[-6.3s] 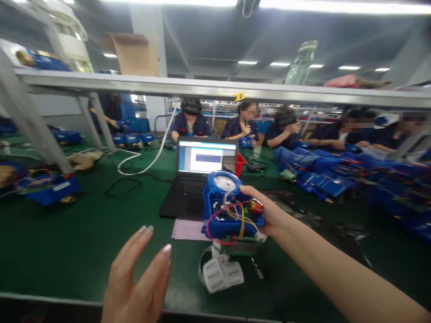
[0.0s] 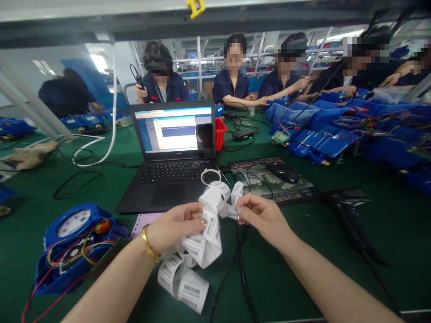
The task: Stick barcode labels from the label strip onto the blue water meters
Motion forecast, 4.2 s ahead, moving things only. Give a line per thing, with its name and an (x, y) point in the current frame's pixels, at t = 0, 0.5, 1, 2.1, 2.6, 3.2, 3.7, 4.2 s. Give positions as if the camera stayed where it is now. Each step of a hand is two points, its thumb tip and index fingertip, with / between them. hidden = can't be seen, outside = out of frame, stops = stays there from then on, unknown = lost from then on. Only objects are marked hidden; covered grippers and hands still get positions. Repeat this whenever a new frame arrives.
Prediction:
white barcode label strip: (207, 231) (209, 230) (204, 230) (215, 221) (214, 225) (211, 224) (212, 225) (219, 229)
left hand: (212, 227)/(210, 219) (217, 201)/(212, 200) (202, 190)/(212, 202) (210, 206)/(205, 213) (207, 214)/(209, 215) (198, 204)/(189, 212) (204, 192)/(193, 200) (209, 207)/(191, 186)
right hand: (234, 211)/(237, 212) (228, 230)/(221, 219) (219, 252)/(211, 233) (224, 244)/(224, 237) (222, 239)/(225, 233) (231, 232)/(220, 214) (224, 243)/(221, 235) (228, 227)/(224, 219)

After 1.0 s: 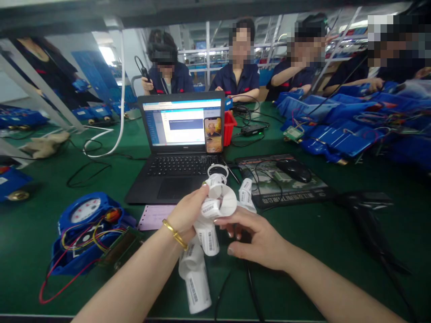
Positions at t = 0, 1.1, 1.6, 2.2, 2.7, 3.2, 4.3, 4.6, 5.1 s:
blue water meter with wired circuit board: (88, 233) (88, 233) (88, 233) (88, 233) (88, 233) (88, 233) (88, 233) (88, 233) (88, 247)
white barcode label strip: (210, 224) (222, 216) (220, 220) (218, 219) (218, 220) (225, 224) (216, 220) stops
single barcode label: hidden hidden hidden hidden hidden hidden (233, 221) (178, 259) (141, 274)
left hand: (209, 184)/(220, 196) (220, 200)/(213, 208) (216, 209)/(217, 210) (207, 198)/(197, 205) (213, 186)/(201, 194) (218, 201)/(199, 179) (187, 261)/(190, 222) (54, 309)/(78, 267) (56, 233)/(65, 233)
right hand: (226, 247)/(219, 227) (233, 240)/(231, 232) (230, 234)/(233, 228) (239, 228)/(228, 209) (233, 239)/(229, 230) (236, 223)/(232, 214) (241, 220)/(244, 221) (186, 248)/(193, 254) (141, 263)/(157, 263)

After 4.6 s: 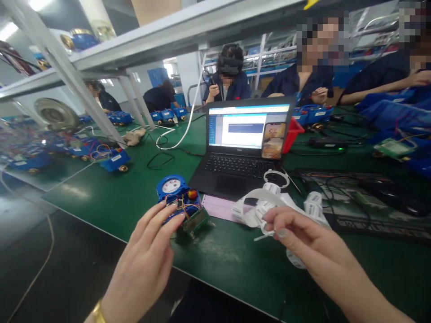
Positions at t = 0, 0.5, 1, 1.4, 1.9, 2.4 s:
single barcode label: (264, 236) (226, 238) (185, 221) (186, 215) stops
left hand: (172, 239)/(187, 216) (170, 191)/(172, 193) (162, 178)/(164, 183) stops
right hand: (277, 228)/(276, 238) (231, 229)/(236, 235) (194, 216)/(193, 219) (196, 210)/(194, 212) (197, 208)/(195, 210) (190, 212)/(195, 211)

